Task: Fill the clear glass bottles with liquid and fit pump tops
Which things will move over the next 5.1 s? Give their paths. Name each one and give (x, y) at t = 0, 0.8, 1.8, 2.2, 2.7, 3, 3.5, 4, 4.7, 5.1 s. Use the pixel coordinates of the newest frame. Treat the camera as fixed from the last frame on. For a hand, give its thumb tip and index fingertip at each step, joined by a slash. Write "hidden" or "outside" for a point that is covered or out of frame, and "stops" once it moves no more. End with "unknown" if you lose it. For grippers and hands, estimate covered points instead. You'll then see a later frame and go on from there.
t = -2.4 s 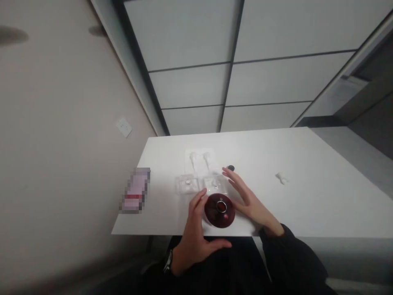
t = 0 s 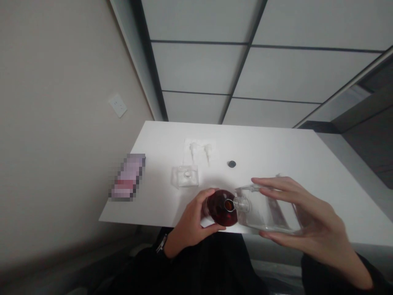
clear square glass bottle: (269, 209) (273, 210) (277, 212) (277, 213) (275, 212) (273, 210) (268, 206) stops
right hand: (255, 225)/(255, 192) (259, 228)/(256, 194) (265, 232)/(256, 195) (269, 232)/(256, 196) (266, 234)/(253, 196) (265, 231)/(250, 194) (261, 227)/(247, 193) (259, 229)/(244, 194) (256, 228)/(242, 195) (257, 229)/(240, 194)

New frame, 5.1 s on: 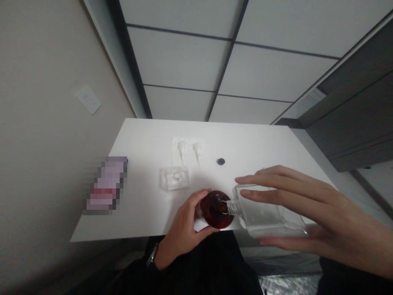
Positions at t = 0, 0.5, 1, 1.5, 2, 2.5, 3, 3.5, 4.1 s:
clear square glass bottle: (270, 212) (264, 210) (260, 210) (261, 210) (260, 210) (259, 212) (256, 213) (248, 213) (240, 213)
right hand: (257, 234)/(238, 198) (251, 228)/(233, 197) (248, 226)/(228, 198) (246, 227)/(227, 198) (249, 220)/(229, 195) (243, 217)/(226, 199) (235, 219)/(222, 198) (232, 216)/(218, 200) (227, 214)/(214, 203)

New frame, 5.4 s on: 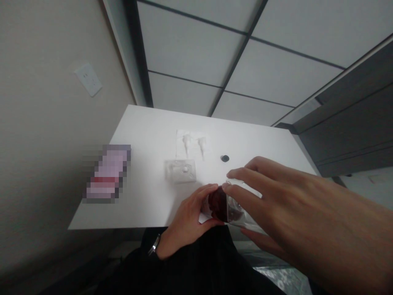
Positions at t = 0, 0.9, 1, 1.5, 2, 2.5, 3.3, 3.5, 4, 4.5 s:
clear square glass bottle: (246, 206) (253, 211) (256, 212) (279, 207) (249, 202) (284, 207) (277, 202) (279, 205) (277, 210) (270, 214)
left hand: (218, 217)/(219, 187) (223, 220)/(217, 188) (225, 222)/(217, 187) (223, 221)/(215, 187) (218, 216)/(212, 184) (223, 219)/(213, 184) (228, 222)/(219, 186) stops
right hand: (249, 212)/(235, 210) (241, 211)/(235, 202) (244, 213)/(235, 199) (279, 221)/(288, 186) (245, 209)/(263, 192) (270, 213)/(316, 197) (282, 207)/(291, 193) (289, 211)/(282, 196) (324, 217)/(270, 204) (284, 224)/(249, 209)

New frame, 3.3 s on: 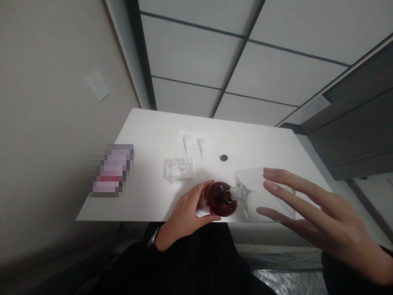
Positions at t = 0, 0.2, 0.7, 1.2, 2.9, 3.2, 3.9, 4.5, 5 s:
clear square glass bottle: (263, 195) (263, 197) (258, 200) (252, 203) hidden (243, 204) (264, 184) (211, 168) (200, 169)
right hand: (272, 201)/(270, 183) (276, 205)/(261, 186) (304, 207)/(250, 193) (269, 215)/(229, 197) unknown

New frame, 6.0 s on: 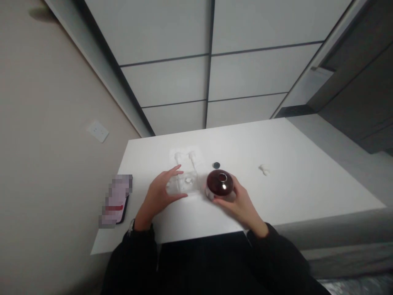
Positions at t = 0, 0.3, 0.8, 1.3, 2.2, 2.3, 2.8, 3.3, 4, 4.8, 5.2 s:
amber round bottle: (219, 185) (220, 173) stops
clear square glass bottle: (173, 185) (174, 185) (177, 186) (178, 186) (177, 185) (178, 186) (177, 186) (179, 186) (179, 187) (166, 198) (197, 220)
crumpled white tissue: (264, 170) (264, 170) (262, 172) hidden hidden hidden hidden (256, 184) (276, 184) stops
left hand: (186, 194)/(181, 167) (187, 194)/(182, 169) (189, 194)/(186, 171) (190, 195)/(186, 171) (191, 194)/(186, 171) (191, 194)/(186, 171) (191, 194)/(186, 171) (190, 195)/(186, 171) (191, 195)/(187, 172) (170, 203)/(158, 185) (198, 236)/(190, 207)
right hand: (213, 200)/(219, 174) (214, 185)/(218, 161) (265, 180)/(258, 172) (201, 233)/(193, 216) (190, 246)/(182, 224) (189, 243)/(182, 222) (239, 211)/(243, 190) (251, 201)/(250, 185) (211, 238)/(204, 217) (249, 209)/(230, 204) (221, 188)/(233, 165)

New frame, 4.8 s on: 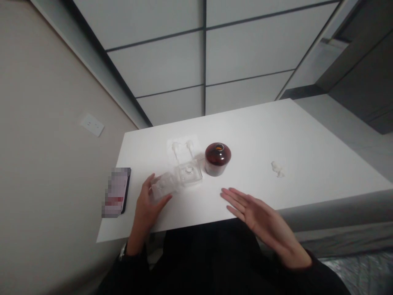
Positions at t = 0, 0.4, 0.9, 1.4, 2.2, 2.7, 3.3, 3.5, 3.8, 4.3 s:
amber round bottle: (217, 159) (217, 158) (227, 169) (232, 193) (233, 191) (233, 190) (234, 189) stops
clear square glass bottle: (164, 188) (196, 207) (205, 203) stops
left hand: (168, 192)/(154, 175) (196, 222)/(188, 195) (207, 218)/(196, 189) (209, 219)/(197, 190) stops
right hand: (247, 194)/(228, 190) (218, 174)/(230, 151) (215, 179)/(225, 157) (235, 197)/(232, 174) (236, 194)/(224, 178) (238, 192)/(222, 179) (238, 191)/(221, 179) (239, 191)/(221, 179) stops

